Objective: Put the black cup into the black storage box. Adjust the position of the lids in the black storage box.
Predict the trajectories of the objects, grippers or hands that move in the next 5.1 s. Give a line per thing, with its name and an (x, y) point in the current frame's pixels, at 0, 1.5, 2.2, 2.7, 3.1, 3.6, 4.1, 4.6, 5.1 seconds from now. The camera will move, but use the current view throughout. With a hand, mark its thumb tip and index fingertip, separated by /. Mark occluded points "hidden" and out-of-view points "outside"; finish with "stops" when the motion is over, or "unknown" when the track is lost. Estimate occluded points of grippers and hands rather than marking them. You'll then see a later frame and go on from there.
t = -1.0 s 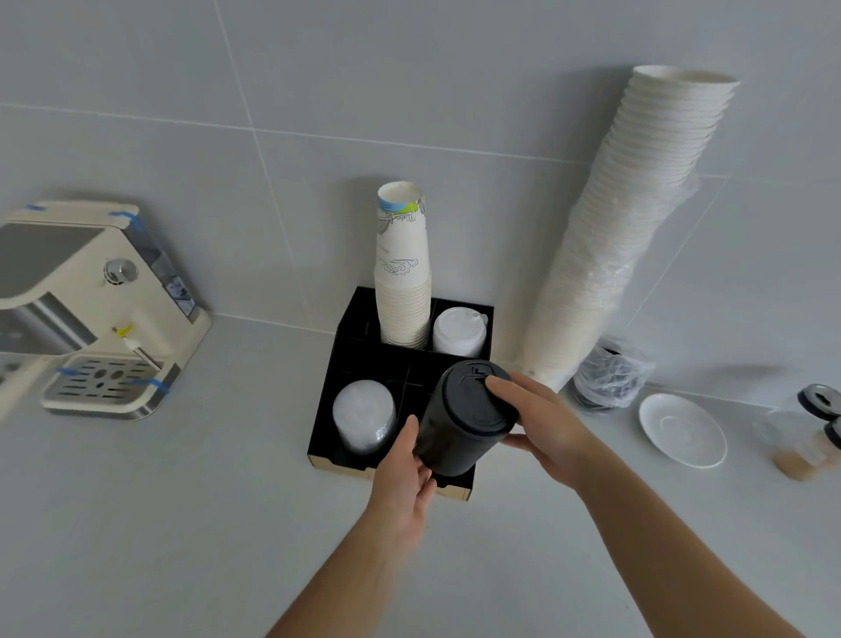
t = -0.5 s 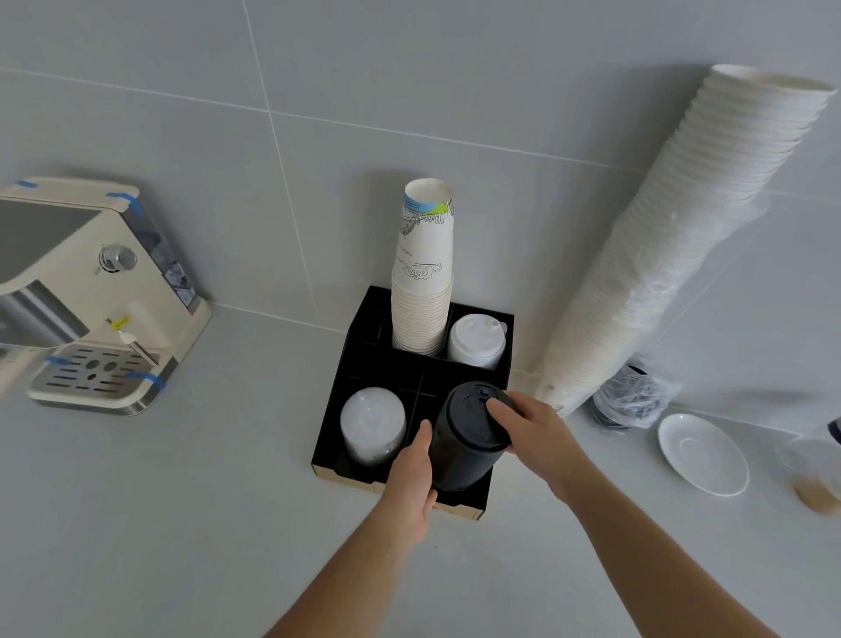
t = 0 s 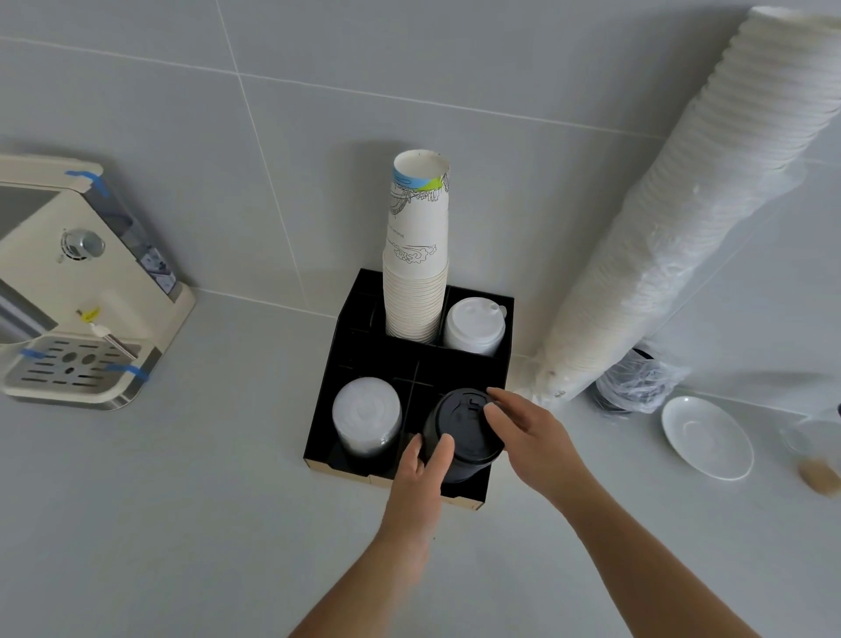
black cup with black lid: (463, 435) (467, 419) stops
left hand: (450, 431)/(425, 425) (461, 391)/(467, 390) (349, 414)/(368, 426) (274, 446)/(292, 455) (312, 432)/(291, 450) (329, 400)/(311, 437) (340, 383)/(355, 419) (338, 379)/(359, 397) (328, 367)/(321, 372)
right hand: (488, 405)/(482, 390) (495, 412)/(482, 406) (494, 432)/(494, 411) (381, 450)/(385, 441) (346, 435)/(371, 396) (348, 442)/(369, 419) (347, 433)/(364, 408) (356, 427)/(370, 397) (395, 387)/(397, 363)

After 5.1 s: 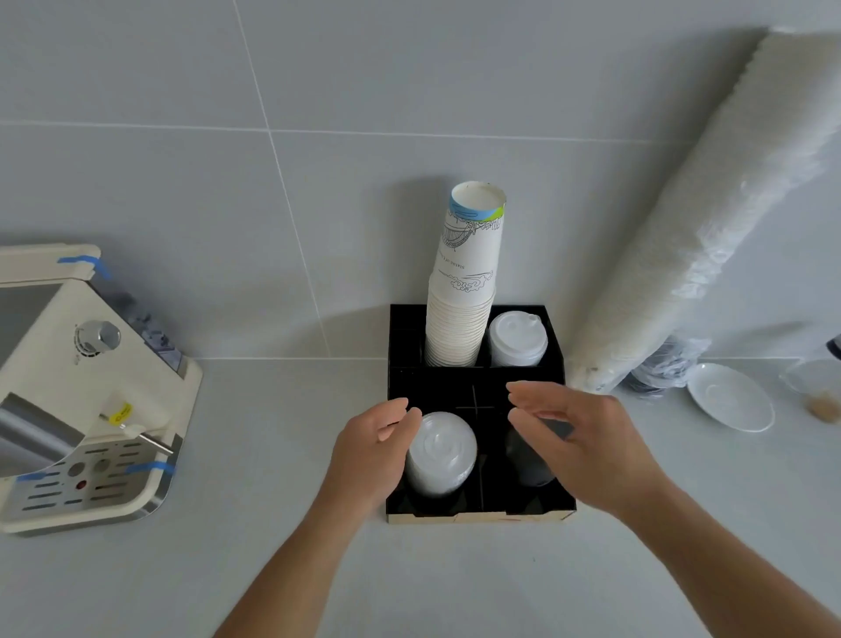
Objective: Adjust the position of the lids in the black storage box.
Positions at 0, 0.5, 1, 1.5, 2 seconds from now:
left hand: (418, 412)/(417, 419) (494, 364)/(491, 350) (532, 358)/(521, 360) (534, 355)/(522, 358) (519, 351)/(506, 326)
right hand: (511, 418)/(502, 393) (554, 347)/(550, 326) (532, 352)/(528, 310) (527, 350)/(530, 309) (542, 345)/(538, 309)

